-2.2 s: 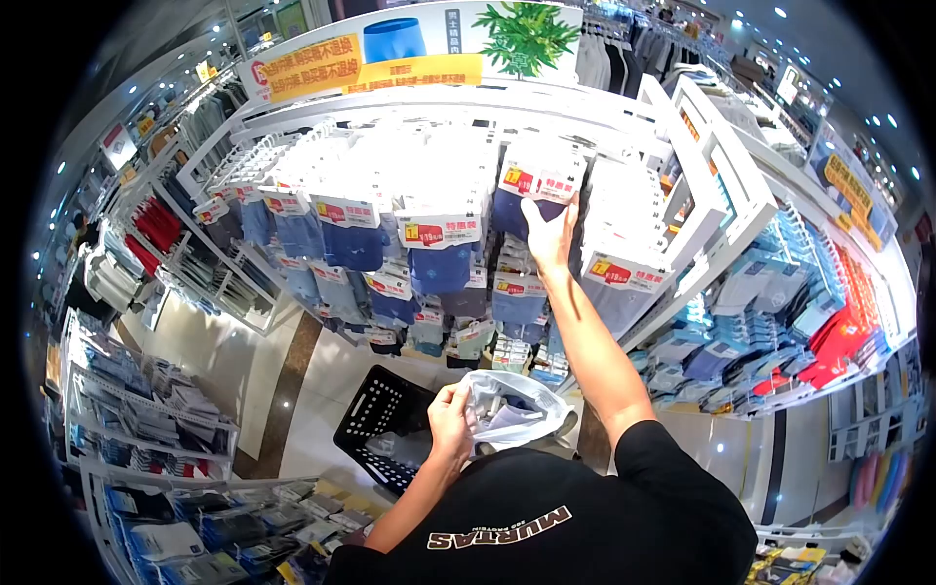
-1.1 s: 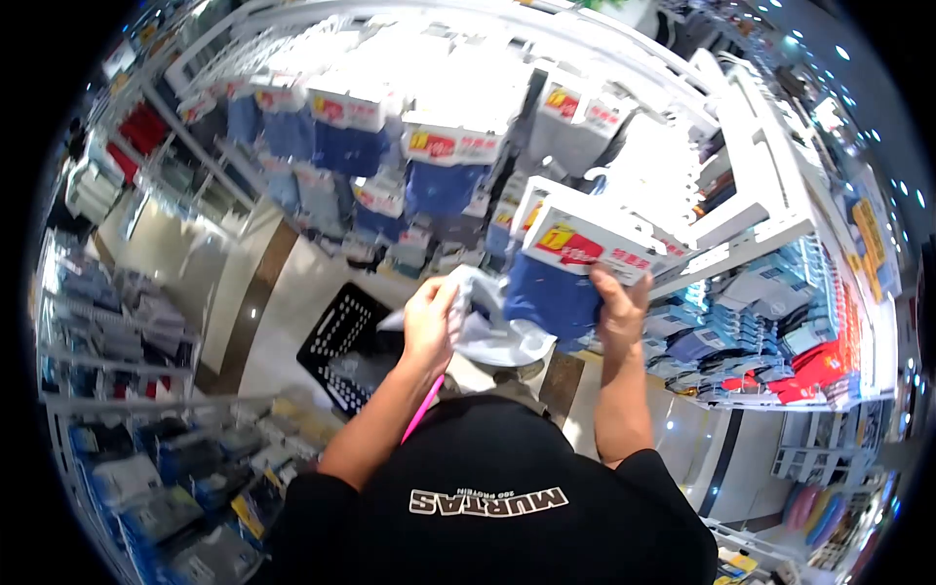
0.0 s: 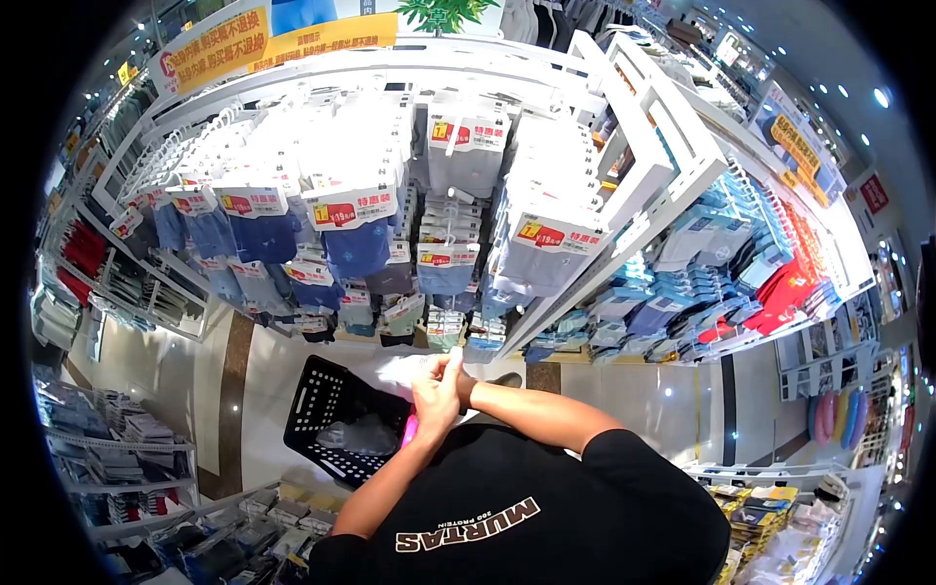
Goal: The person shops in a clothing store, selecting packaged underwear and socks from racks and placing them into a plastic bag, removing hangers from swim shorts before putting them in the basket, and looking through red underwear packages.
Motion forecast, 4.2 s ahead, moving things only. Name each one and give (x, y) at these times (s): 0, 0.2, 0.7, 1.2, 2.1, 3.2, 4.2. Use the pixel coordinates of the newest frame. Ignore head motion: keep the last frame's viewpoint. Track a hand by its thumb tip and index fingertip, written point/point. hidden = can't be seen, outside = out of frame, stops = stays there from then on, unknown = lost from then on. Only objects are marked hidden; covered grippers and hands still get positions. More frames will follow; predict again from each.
translucent white plastic bag: (407, 377) (437, 396) (435, 397) (399, 390) (385, 391) (383, 394) (366, 390)
navy underwear packs: hidden hidden hidden (411, 397) (393, 395) hidden hidden
grey underwear packs: (465, 151) (465, 151) (465, 151) (463, 151) (456, 168) (402, 373) (372, 376)
left hand: (458, 358)/(460, 359) (428, 356)/(431, 356) (414, 355)/(418, 356) (375, 367)/(381, 366) (347, 369)/(354, 369) (354, 354)/(359, 355) (334, 365)/(341, 364)
right hand: (419, 382)/(413, 378) (426, 394)/(413, 384) (427, 397)/(421, 390) (451, 173)/(509, 153) (466, 170)/(471, 170) (406, 384)/(399, 363) (392, 376)/(384, 353)

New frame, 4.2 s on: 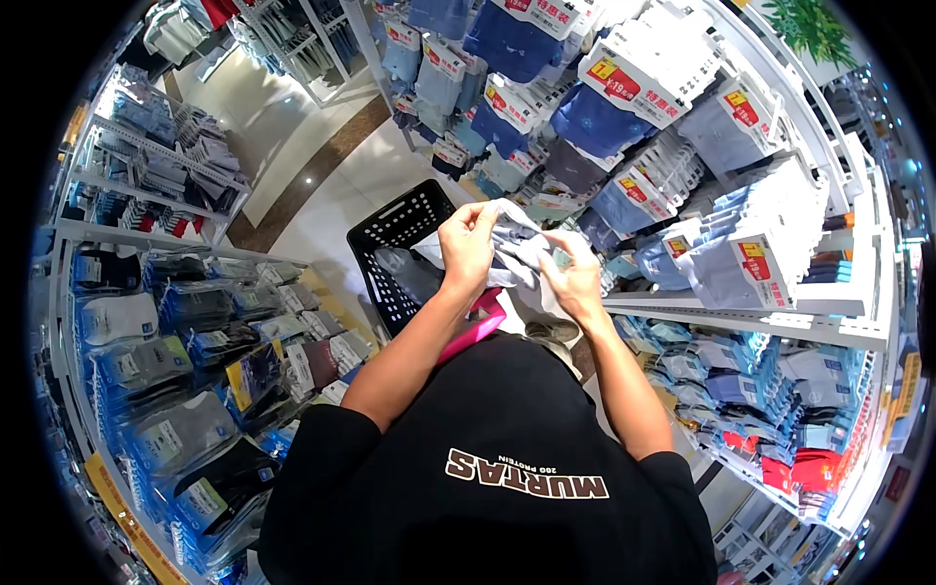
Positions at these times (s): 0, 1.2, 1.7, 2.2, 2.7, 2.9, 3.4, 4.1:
translucent white plastic bag: (505, 252) (442, 258) (440, 248) (388, 263) (341, 256) (328, 236) (359, 210) (377, 209)
black basket with pink handle: (405, 256) (405, 256) (405, 256) (405, 256) (405, 256) (405, 256) (389, 205) (364, 192)
left hand: (494, 206)/(499, 210) (423, 206)/(427, 209) (433, 214)/(437, 218) (377, 238)/(381, 238) (365, 219)/(370, 223) (370, 204)/(374, 207) (354, 224)/(356, 223) (392, 200)/(395, 205)
right hand: (538, 258)/(547, 232) (537, 253)/(537, 251) (465, 224)/(459, 238) (437, 256)/(442, 247) (415, 224)/(416, 225) (433, 220)/(435, 222) (403, 289)/(386, 282) (421, 241)/(402, 242)

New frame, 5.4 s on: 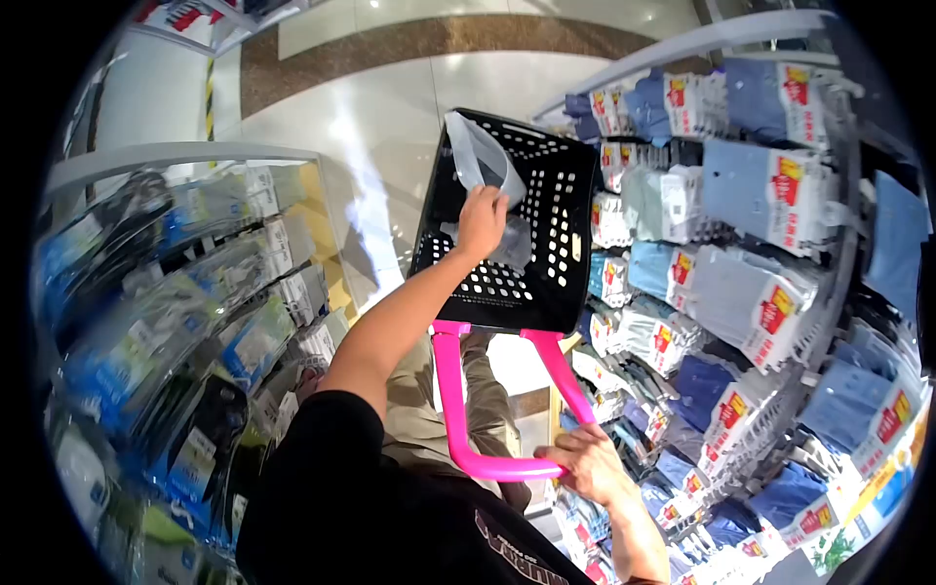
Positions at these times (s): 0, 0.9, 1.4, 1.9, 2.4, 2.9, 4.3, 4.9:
black basket with pink handle: (507, 219) (525, 236) (487, 231) (383, 334) stops
translucent white plastic bag: (483, 158) (470, 330) (302, 361) (335, 397) (315, 410) (283, 391) (344, 446) (333, 443)
grey sock packs with blue headers: outside outside outside outside outside outside hidden (178, 571)
left hand: (504, 196)/(496, 196) (499, 473)/(490, 466) outside/(415, 571) (445, 560)/(436, 545) (336, 553)/(332, 535) (284, 515)/(284, 502) (339, 556)/(342, 555) (322, 571)/(318, 566)
right hand: (559, 470)/(542, 454) (619, 395)/(616, 388) (629, 352)/(635, 329) (463, 496)/(452, 467) (334, 502)/(307, 490) (299, 552)/(255, 527) unknown

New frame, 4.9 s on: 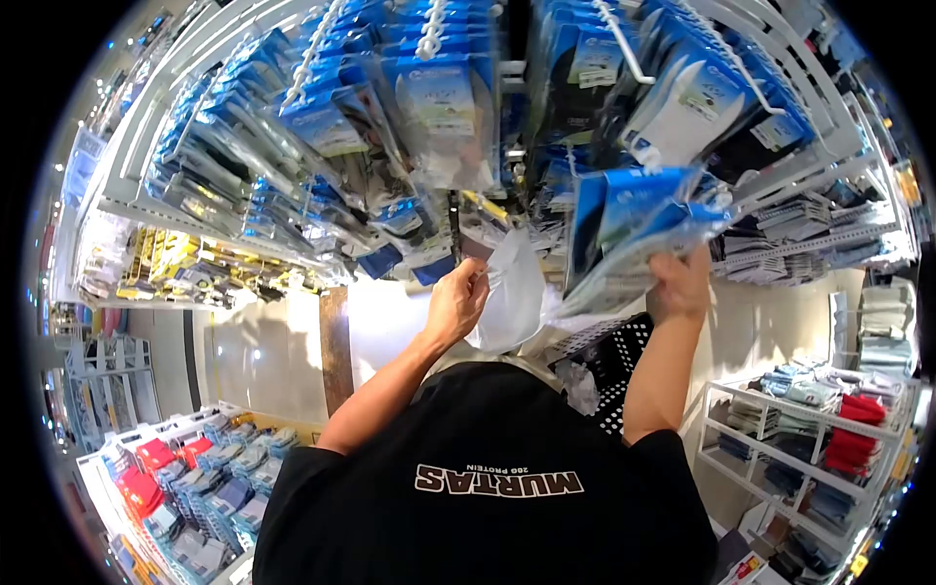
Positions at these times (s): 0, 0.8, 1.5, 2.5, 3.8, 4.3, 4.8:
translucent white plastic bag: (507, 295) (523, 297) (523, 304) (525, 325) (516, 320) (515, 320) (525, 304)
grey sock packs with blue headers: (632, 237) (572, 280) (513, 304) (513, 313) (503, 307) (510, 296) (516, 284)
black sock packs with blue headers: (582, 85) (582, 85) (582, 85) (578, 88) (639, 192) (560, 268) (545, 322)
left hand: (486, 276)/(483, 270) (495, 282)/(491, 285) (501, 283)/(505, 287) (498, 295)/(500, 303) (496, 286)/(495, 292) (495, 264)/(497, 269) (498, 262)/(499, 269)
right hand: (644, 259)/(656, 210) (587, 287)/(596, 271) (527, 337)/(535, 318) (578, 71)/(623, 55) (660, 171)/(658, 137) (569, 270)/(578, 251) (549, 335)/(556, 308)

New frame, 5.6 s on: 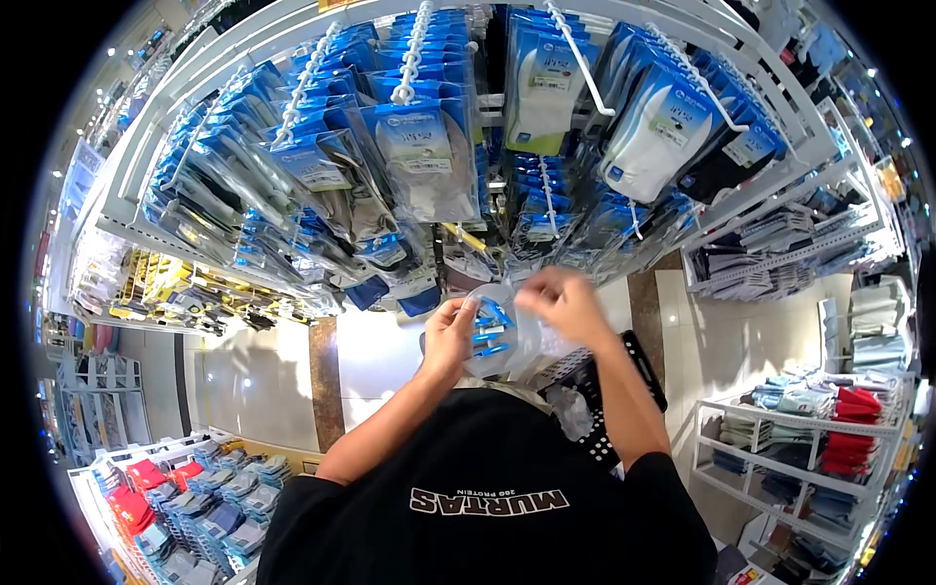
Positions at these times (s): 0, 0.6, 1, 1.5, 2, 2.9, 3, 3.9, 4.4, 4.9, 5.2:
translucent white plastic bag: (502, 332) (494, 346) (484, 337) (493, 338) (497, 338) (499, 352) (501, 356) (495, 344) (483, 350) (470, 349) (468, 354)
white sock packs with blue headers: (543, 91) (524, 104) (570, 186) (549, 308) (541, 364) (554, 382) (547, 380) (503, 340) (483, 338) hidden hidden
left hand: (471, 301)/(477, 307) (463, 313)/(468, 318) (456, 303)/(461, 306) (466, 295)/(469, 302) (476, 294)/(480, 301) (479, 304)/(487, 307) (484, 308)/(492, 310) (492, 316)/(489, 314) (472, 314)/(474, 302) (444, 316)/(445, 308) (440, 321)/(439, 313)
right hand: (524, 299)/(525, 285) (532, 81)/(551, 70) (600, 152)/(605, 129) (561, 323)/(575, 286) (553, 382)/(555, 355) (564, 391)/(563, 371) (553, 395)/(551, 372) (501, 363)/(511, 321) (483, 360)/(489, 327) (547, 72)/(608, 59) (537, 49)/(581, 42)

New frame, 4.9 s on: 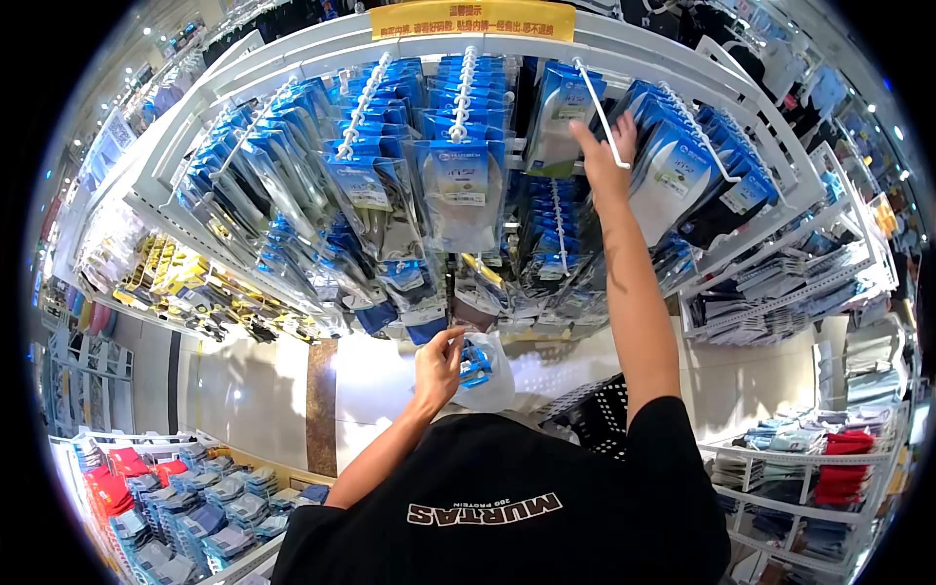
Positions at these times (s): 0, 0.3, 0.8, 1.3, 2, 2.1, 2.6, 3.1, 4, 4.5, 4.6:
translucent white plastic bag: (481, 373) (479, 377) (493, 376) (504, 376) (506, 355) (515, 357) (521, 358) (527, 365) (527, 366) (526, 385) (527, 387)
white sock packs with blue headers: (563, 120) (562, 125) (585, 201) (643, 286) (580, 347) (579, 361) (566, 364) (620, 341) (569, 386) (580, 359) (577, 367)
left hand: (460, 340)/(460, 332) (455, 344)/(454, 337) (474, 340)/(473, 337) (491, 340)/(489, 337) (488, 320)/(487, 318) (493, 315)/(496, 313) (510, 315)/(517, 312) (504, 318)/(510, 317) (526, 333)/(528, 334) (534, 350)/(531, 349) (537, 347)/(532, 348)
right hand: (572, 125)/(624, 115) (564, 102)/(601, 97) (594, 161)/(601, 147) (654, 261)/(658, 226) (602, 359)/(619, 341) (592, 375)/(618, 346) (572, 388)/(582, 350) (610, 362)/(627, 339) (569, 394)/(569, 378) (583, 370)/(585, 357) (582, 374)/(584, 358)

